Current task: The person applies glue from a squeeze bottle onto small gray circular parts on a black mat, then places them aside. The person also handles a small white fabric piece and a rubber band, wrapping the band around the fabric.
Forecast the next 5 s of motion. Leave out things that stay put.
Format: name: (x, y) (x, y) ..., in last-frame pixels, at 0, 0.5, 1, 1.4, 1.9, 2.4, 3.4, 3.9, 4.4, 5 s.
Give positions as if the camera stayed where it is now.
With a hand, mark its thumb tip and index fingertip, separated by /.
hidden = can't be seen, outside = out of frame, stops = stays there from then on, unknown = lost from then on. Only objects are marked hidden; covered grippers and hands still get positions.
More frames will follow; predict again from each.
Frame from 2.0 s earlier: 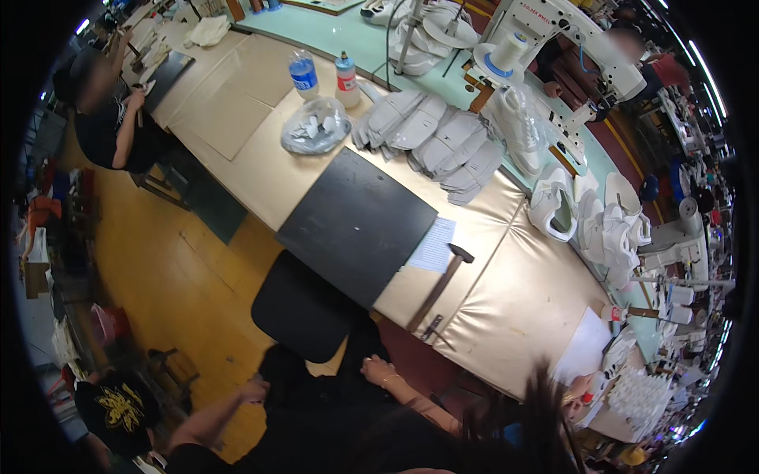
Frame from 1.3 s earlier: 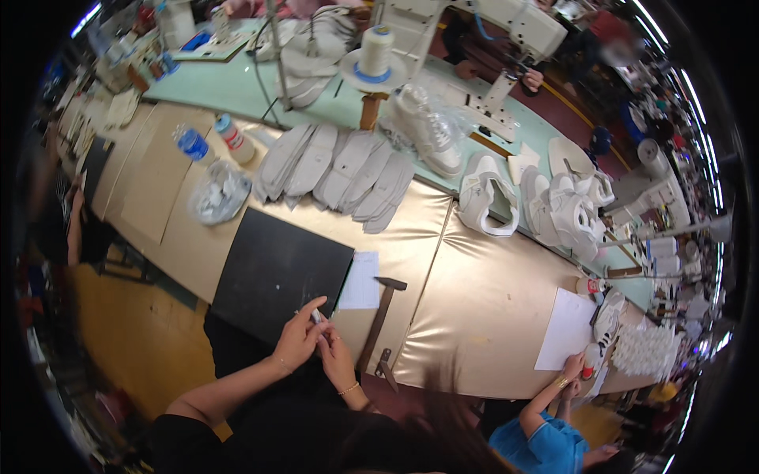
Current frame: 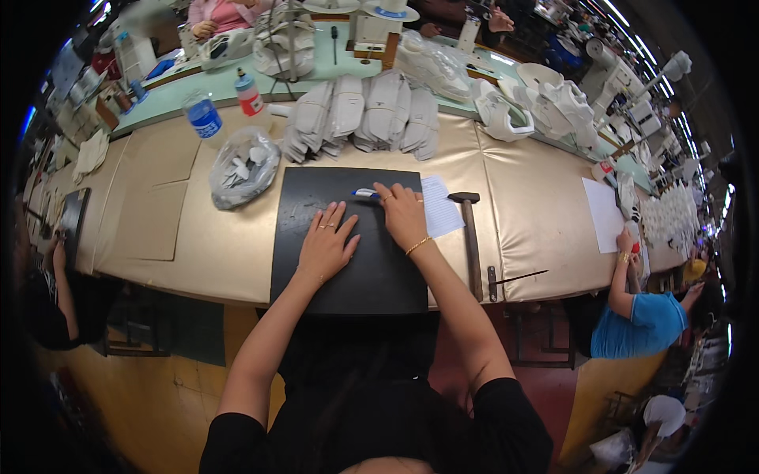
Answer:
glue squeeze bottle with red label: (251, 102) (251, 102) (251, 102) (251, 102) (251, 102) (251, 102) (283, 77) (508, 227) (506, 222) (491, 217)
blue ballpoint pen: (370, 194) (362, 155) stops
left hand: (355, 237)/(354, 217) (364, 242)/(361, 220) (355, 244)/(354, 222) (348, 242)/(346, 222) (373, 227)/(374, 218) (256, 245)/(272, 222) (250, 67)/(250, 64) (419, 254)/(417, 233) (393, 226)/(390, 207) (235, 182)/(225, 170)
right hand: (382, 202)/(377, 186) (368, 174)/(371, 163) (363, 173)/(367, 172) (359, 174)/(361, 170) (363, 176)/(364, 171) (371, 175)/(371, 172) (342, 190)/(356, 155) (462, 232)/(478, 208) (464, 230)/(483, 207) (450, 223)/(472, 192)

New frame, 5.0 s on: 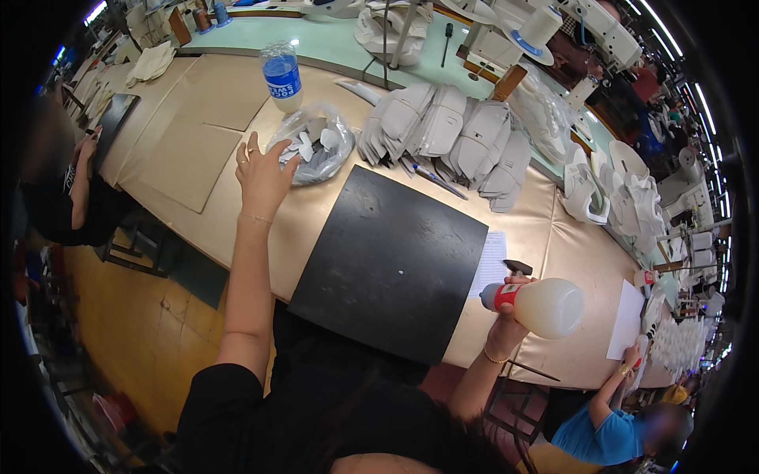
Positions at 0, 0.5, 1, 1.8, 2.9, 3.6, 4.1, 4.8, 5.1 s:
glue squeeze bottle with red label: (536, 306) (534, 306) (532, 310) (531, 312) (532, 313) (418, 282) (506, 279) (535, 300) (535, 293)
stack of small gray round parts: hidden hidden hidden (305, 144) (306, 173) (391, 313) (396, 247) (375, 240) (379, 272)
left hand: (294, 160)/(287, 141) (317, 159)/(309, 151) (330, 170)/(311, 161) (308, 155)/(294, 152) (308, 159)/(318, 152) (413, 292)/(420, 300) (403, 252)/(409, 237) (390, 240)/(395, 220) (382, 264)/(400, 245)
right hand: (500, 304)/(531, 276) (500, 309)/(529, 278) (495, 312)/(528, 283) (496, 313)/(527, 287) (497, 314)/(523, 288) (406, 326)/(414, 284) (471, 310)/(480, 264) (525, 307)/(542, 280) (535, 293)/(539, 282)

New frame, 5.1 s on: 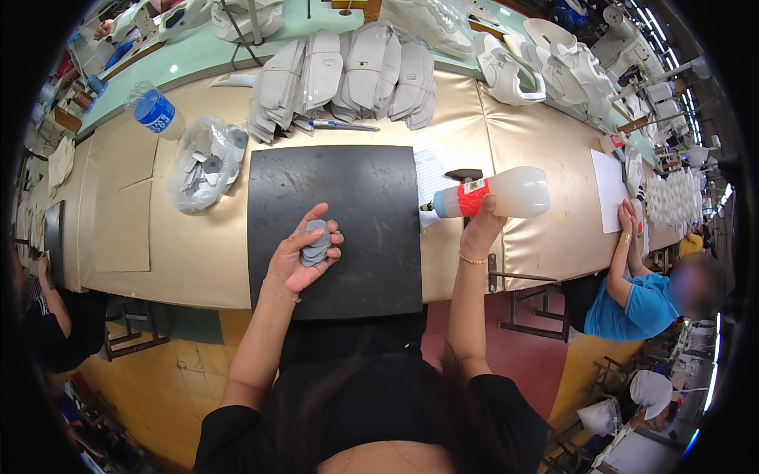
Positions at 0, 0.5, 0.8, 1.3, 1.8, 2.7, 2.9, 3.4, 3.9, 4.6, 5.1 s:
glue squeeze bottle with red label: (493, 196) (488, 224) (489, 223) (486, 233) (493, 229) (492, 229) (491, 234) (493, 233) (493, 218) (471, 235) (466, 233)
stack of small gray round parts: (314, 243) (322, 241) (327, 241) (331, 239) (331, 239) (334, 242) (336, 241) (333, 243) (342, 270) stops
left hand: (313, 234)/(324, 207) (316, 222)/(333, 211) (322, 220)/(338, 213) (331, 225)/(346, 211) (332, 227)/(348, 210) (340, 233)/(340, 222) (339, 232)/(341, 221) (339, 235)/(342, 224) (358, 257)/(357, 253) (359, 265)/(358, 261) (362, 265)/(360, 261)
right hand: (490, 196)/(493, 181) (487, 222)/(493, 209) (487, 221)/(492, 211) (480, 228)/(492, 216) (497, 231)/(502, 212) (492, 227)/(497, 212) (488, 231)/(496, 218) (494, 233)/(498, 216) (501, 229)/(487, 199) (433, 274)/(451, 198) (427, 264)/(447, 195)

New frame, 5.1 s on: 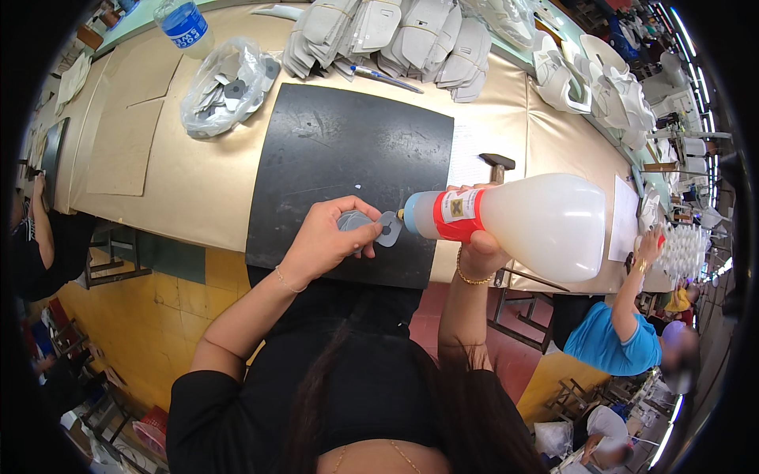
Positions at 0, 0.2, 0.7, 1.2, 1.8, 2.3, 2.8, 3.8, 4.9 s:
glue squeeze bottle with red label: (508, 220) (500, 218) (510, 225) (521, 231) (512, 223) (513, 221) (526, 234) (548, 223) (518, 185)
stack of small gray round parts: (353, 225) (356, 226) (353, 216) (352, 217) (356, 216) (357, 215) (363, 220) (364, 221) (371, 217)
small gray round part with dark center: (388, 229) (391, 231) (387, 218) (389, 218) (391, 219) (393, 219) (396, 206) (400, 211) (405, 221)
left hand: (381, 228)/(379, 223) (383, 232)/(381, 223) (379, 221)/(380, 209) (379, 221)/(381, 209) (381, 219)/(381, 212) (385, 219)/(382, 213) (386, 213)/(377, 209) (386, 213)/(383, 210) (391, 221)/(382, 188)
right hand: (464, 243)/(493, 176) (457, 237)/(489, 175) (484, 249)/(495, 184) (488, 259)/(505, 189) (463, 273)/(505, 181) (461, 244)/(516, 184) (509, 257)/(508, 197) (553, 256)/(529, 185) (471, 207)/(503, 156)

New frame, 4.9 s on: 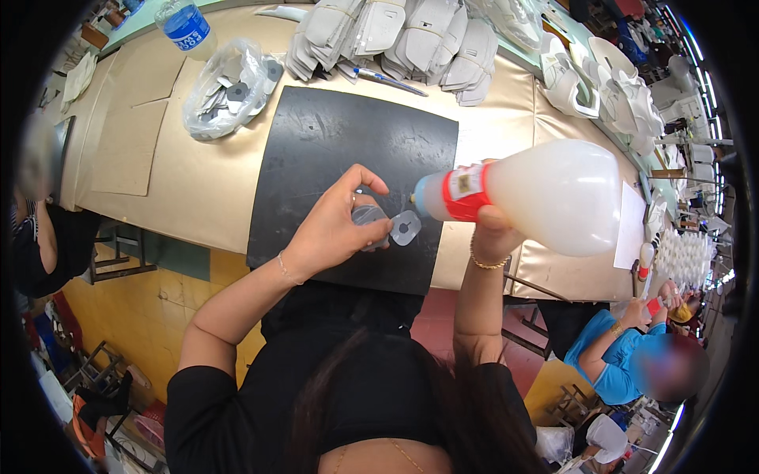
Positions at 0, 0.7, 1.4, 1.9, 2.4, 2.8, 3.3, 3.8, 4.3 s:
glue squeeze bottle with red label: (519, 194) (551, 210) (537, 192) (521, 205) (541, 210) (511, 206) (533, 229) (520, 222) (524, 223)
stack of small gray round parts: (370, 223) (365, 82) (347, 171) (363, 199) (364, 202) (362, 203) (359, 203) (360, 205) (371, 205)
small gray round part with dark center: (404, 228) (387, 90) stops
small gray round part with dark center: hidden hidden (362, 161) (390, 195) (391, 201) (387, 205) (397, 197) (400, 195) (408, 194)
left hand: (390, 227)/(382, 194) (379, 84)/(379, 81) (363, 168)/(366, 154) (389, 201)/(389, 179) (388, 203)/(391, 185) (389, 209)/(384, 192) (385, 191)/(381, 189) (385, 190)/(382, 191) (395, 190)/(393, 194)
right hand: (469, 216)/(504, 164) (542, 228)/(546, 184) (525, 216)/(533, 162) (471, 242)/(514, 169) (489, 236)/(521, 166) (449, 235)/(489, 167) (487, 262)/(521, 181) (456, 265)/(507, 185) (479, 252)/(508, 174)

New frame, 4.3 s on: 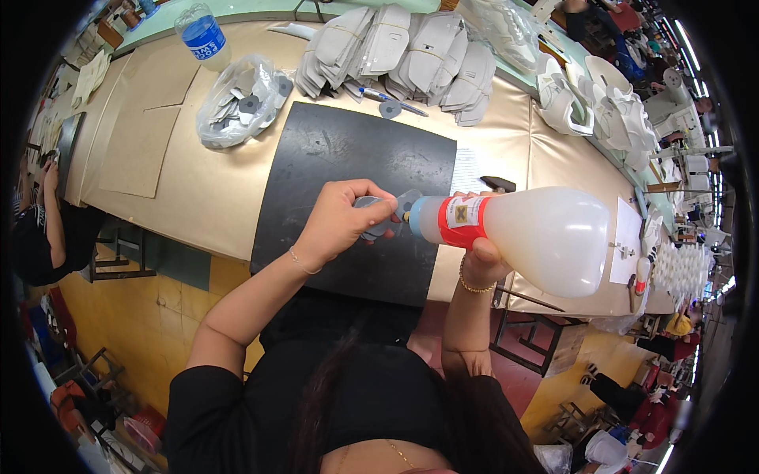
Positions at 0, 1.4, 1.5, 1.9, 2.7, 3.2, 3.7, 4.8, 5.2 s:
glue squeeze bottle with red label: (514, 231) (523, 230) (538, 233) (519, 238) (541, 246) (557, 241) (532, 199) (521, 197) (546, 238)
stack of small gray round parts: (372, 217) (373, 215) (373, 215) (382, 221) (380, 129) (374, 124) (369, 217) (394, 245) (389, 236)
small gray round part with dark center: (407, 205) (411, 206) (411, 205) (416, 207) (409, 121) (419, 119) stops
left hand: (394, 203)/(393, 207) (396, 200)/(393, 205) (395, 199)/(393, 204) (400, 209)/(401, 214) (397, 119)/(395, 123) (394, 106)/(395, 110) (385, 204)/(385, 200) (415, 241)/(409, 228) (411, 233)/(404, 224)
right hand: (471, 257)/(500, 187) (488, 249)/(529, 198) (505, 252)/(525, 201) (462, 273)/(510, 194) (533, 269)/(529, 223) (557, 262)/(545, 217) (550, 203)/(531, 177) (547, 191)/(528, 174) (497, 239)/(528, 202)

